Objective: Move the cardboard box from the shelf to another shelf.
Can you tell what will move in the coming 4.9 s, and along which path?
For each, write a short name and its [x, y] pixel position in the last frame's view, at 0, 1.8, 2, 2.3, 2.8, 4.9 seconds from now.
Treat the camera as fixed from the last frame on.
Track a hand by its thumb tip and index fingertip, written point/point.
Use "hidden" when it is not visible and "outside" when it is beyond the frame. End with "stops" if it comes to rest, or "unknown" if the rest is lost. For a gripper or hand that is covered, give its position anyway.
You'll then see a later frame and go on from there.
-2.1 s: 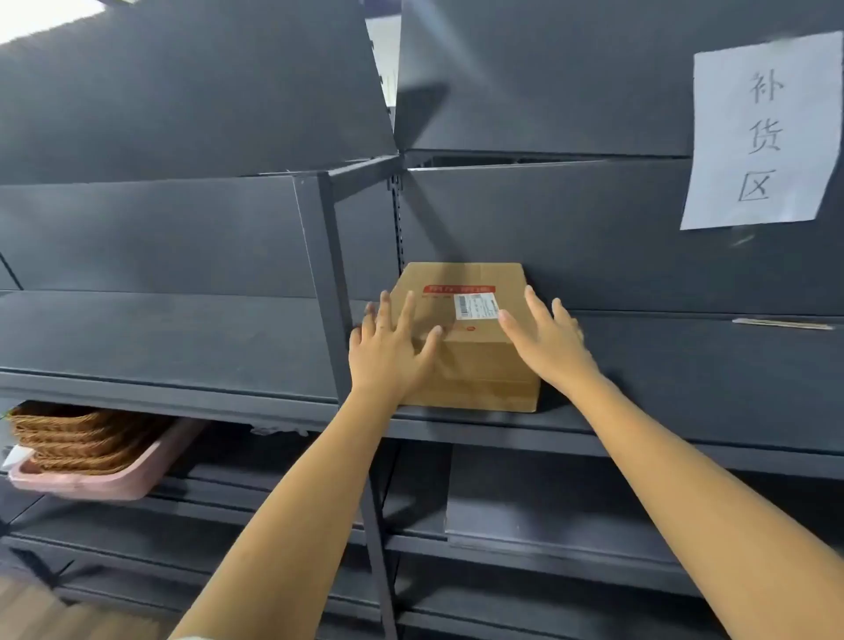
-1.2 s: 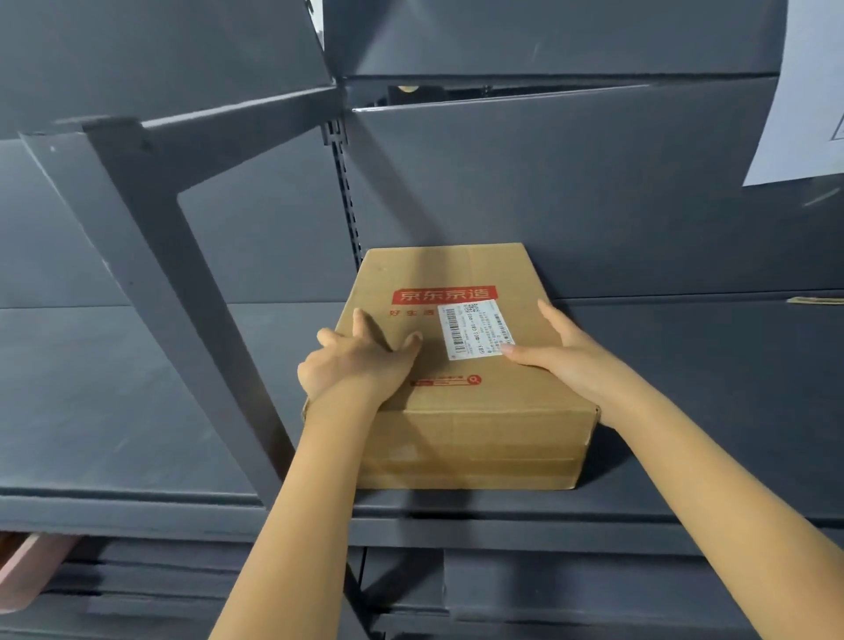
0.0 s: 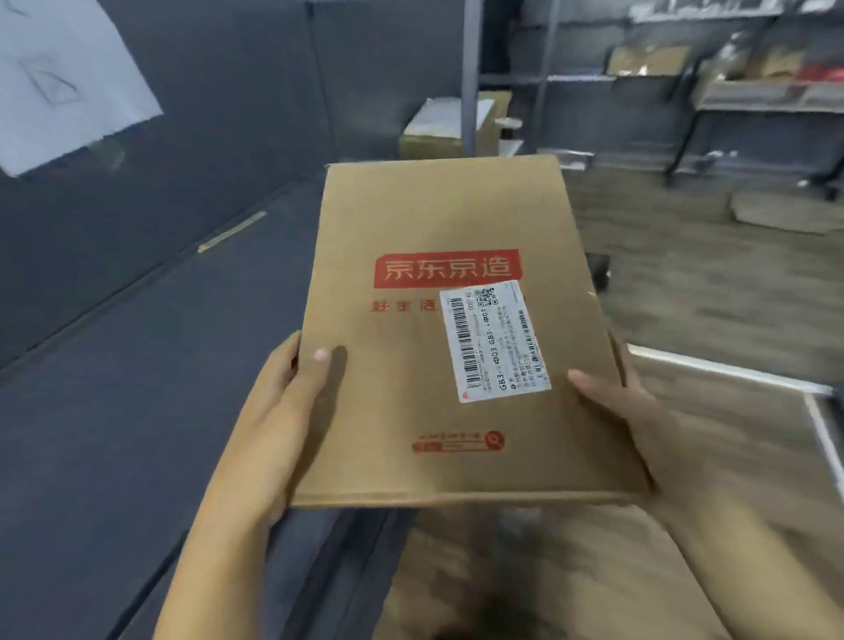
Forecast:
cardboard box with red logo: [455, 323] hidden [663, 199] [652, 191] [669, 153] [487, 185]

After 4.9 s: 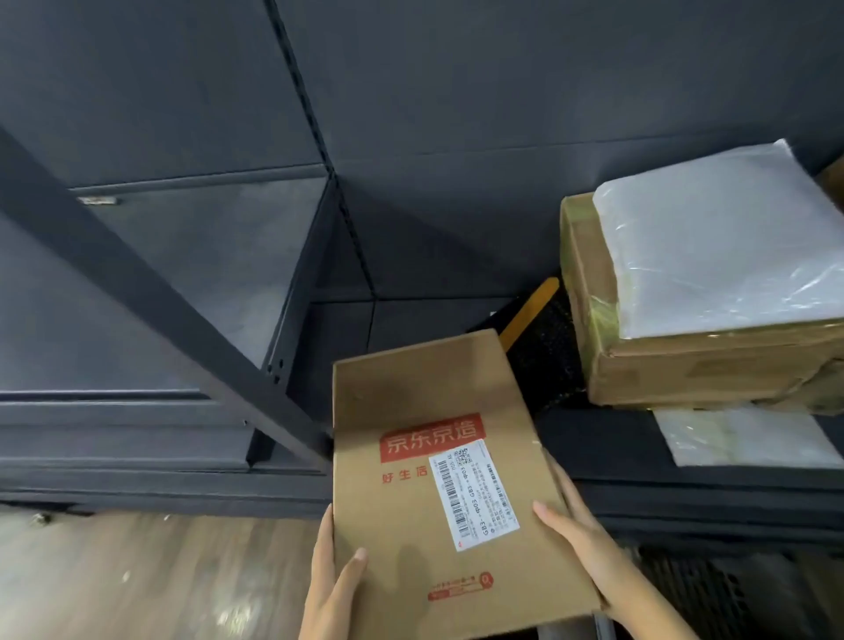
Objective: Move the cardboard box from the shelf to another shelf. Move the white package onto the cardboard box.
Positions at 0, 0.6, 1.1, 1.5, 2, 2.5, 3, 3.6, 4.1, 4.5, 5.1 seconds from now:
cardboard box with red logo: [448, 482] [450, 378] [465, 328] [463, 334] [469, 354] stops
white padded mailer: [725, 244] [725, 244] [725, 244] [725, 244] [725, 244] [725, 244] [769, 232] outside [648, 141] [582, 147] [580, 311]
left hand: [370, 561]/[345, 495] [392, 428]/[364, 390] [409, 363]/[386, 337] [410, 361]/[384, 337] [452, 353]/[418, 320] [692, 319]/[687, 239] [715, 321]/[753, 256] outside [562, 50]/[539, 66] [477, 144]/[465, 159] [544, 195]/[519, 140]
right hand: [528, 510]/[533, 452] [515, 411]/[527, 382] [524, 361]/[539, 336] [525, 364]/[539, 339] [576, 404]/[592, 374] outside outside outside outside/[813, 92] [717, 210]/[730, 162] [690, 146]/[660, 140]

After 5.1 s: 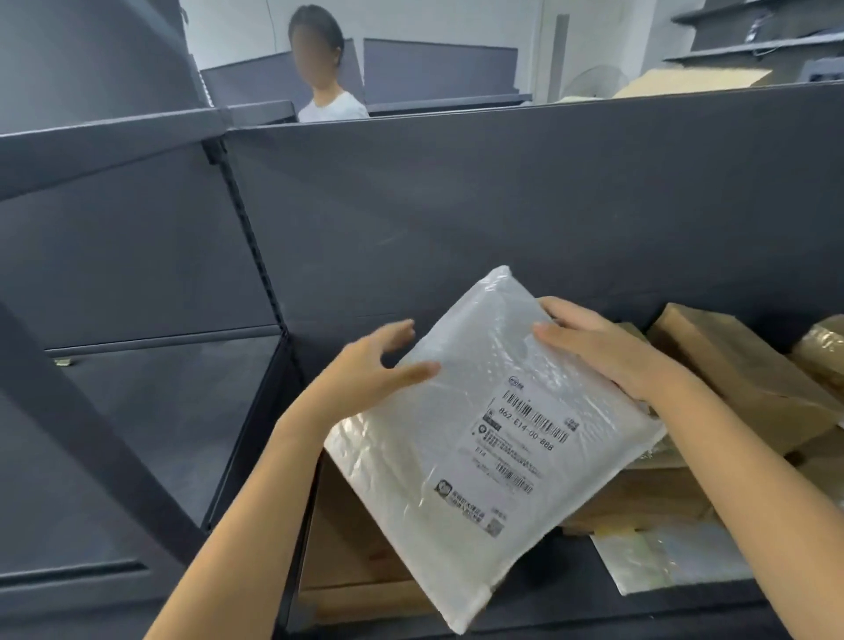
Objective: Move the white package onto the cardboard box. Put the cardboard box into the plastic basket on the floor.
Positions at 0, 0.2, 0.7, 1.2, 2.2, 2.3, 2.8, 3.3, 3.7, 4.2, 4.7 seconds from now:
white padded mailer: [485, 446] [471, 453] [381, 437] [388, 460] [387, 450] [382, 452] [372, 452] stops
cardboard box with yellow tape and handwriting: [633, 482] [633, 482] [633, 482] [633, 482] [633, 482] [633, 482] [600, 417] [595, 394] [587, 348] [569, 339] [546, 326]
left hand: [442, 362]/[426, 320] [440, 394]/[432, 398] [331, 404]/[329, 416] [360, 448]/[329, 430] [383, 424]/[342, 400] [422, 404]/[382, 380] [568, 413]/[532, 395] [539, 405]/[532, 385] [509, 357]/[511, 319] [625, 397]/[557, 286] [476, 394]/[461, 334]
right hand: [530, 330]/[513, 325] [491, 336]/[476, 325] [424, 429]/[434, 387] [421, 444]/[429, 418] [427, 423]/[438, 398] [452, 402]/[467, 373] [690, 404]/[714, 389] [701, 405]/[693, 395] [707, 365]/[698, 330] [714, 372]/[639, 372] [612, 391]/[671, 277]

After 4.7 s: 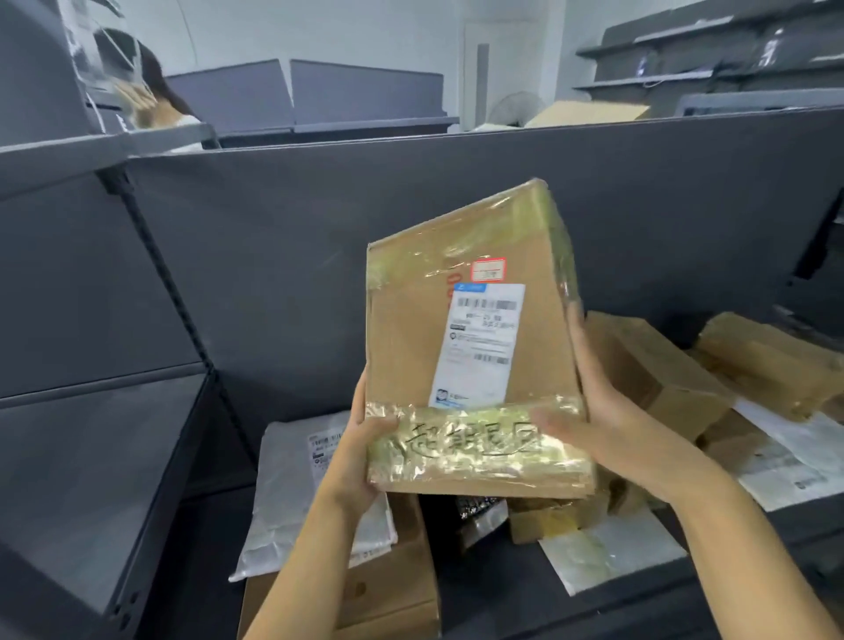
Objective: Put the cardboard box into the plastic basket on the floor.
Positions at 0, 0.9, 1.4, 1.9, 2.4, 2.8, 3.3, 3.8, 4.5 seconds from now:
cardboard box with yellow tape and handwriting: [475, 346] [683, 398] outside outside outside outside outside outside outside
left hand: [410, 422]/[393, 361] [576, 441]/[564, 362] [798, 585]/[812, 479] outside outside outside outside outside outside
right hand: [526, 414]/[573, 299] [766, 473]/outside outside outside outside outside outside outside outside

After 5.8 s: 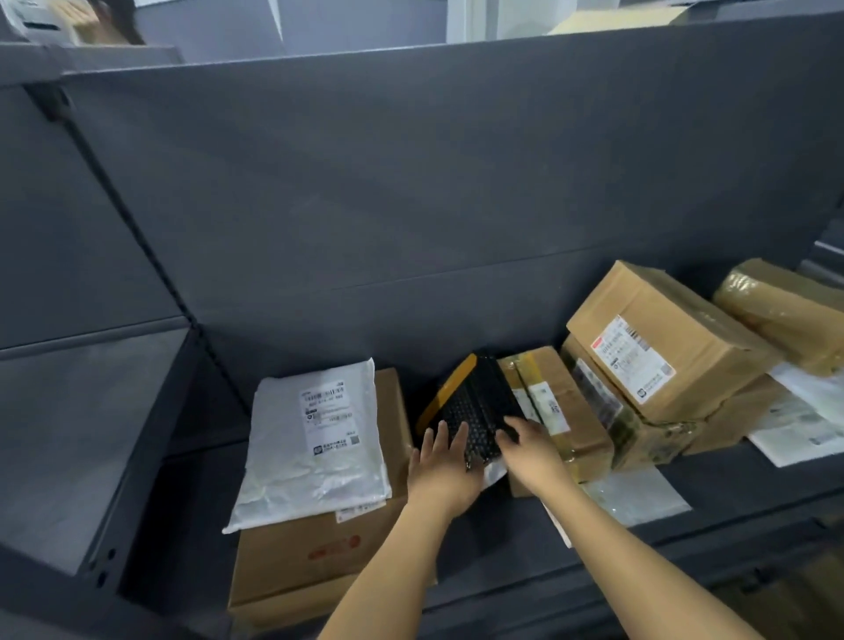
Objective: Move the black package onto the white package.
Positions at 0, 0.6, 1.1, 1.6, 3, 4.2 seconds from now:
black bubble mailer: [472, 406] [469, 390] [426, 349] [426, 335] [307, 392] [305, 418]
left hand: [478, 452]/[462, 416] [487, 438]/[462, 397] [409, 401]/[403, 382] [391, 395]/[395, 386] [228, 451]/[216, 443] [321, 431]/[314, 407]
right hand: [497, 430]/[502, 417] [502, 418]/[493, 394] [469, 376]/[482, 360] [486, 382]/[491, 363] [374, 409]/[380, 402] [450, 441]/[447, 449]

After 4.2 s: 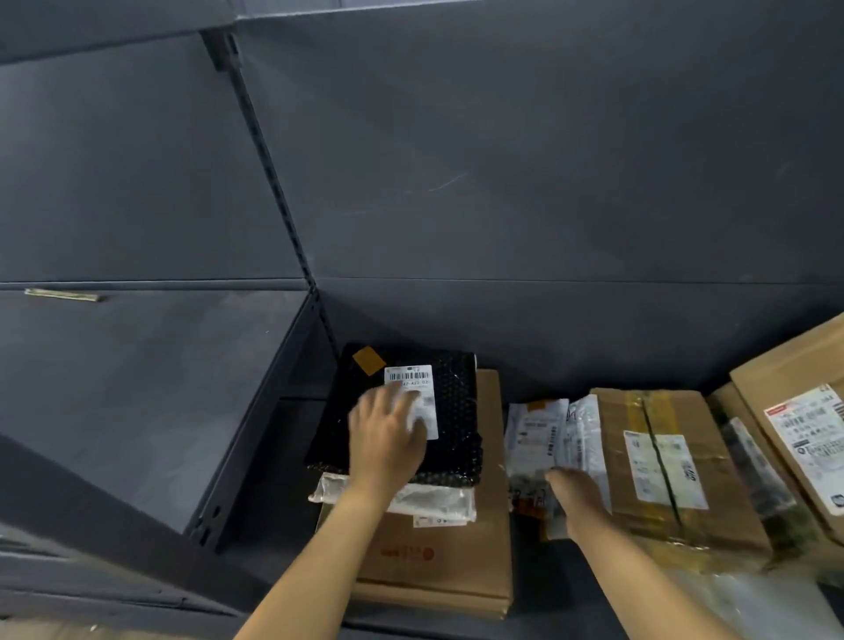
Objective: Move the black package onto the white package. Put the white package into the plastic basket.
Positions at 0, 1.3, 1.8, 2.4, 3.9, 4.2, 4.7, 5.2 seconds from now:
small white pouch with orange tape: [535, 455] [605, 439] [673, 503] [691, 545] outside outside outside outside
left hand: [415, 430]/[411, 403] [563, 409]/[570, 394] [593, 413]/[605, 401] [596, 418]/[600, 410] outside outside outside outside
right hand: [547, 474]/[541, 480] [641, 502]/[643, 461] [678, 450]/[668, 431] [719, 532]/[697, 503] outside outside outside outside

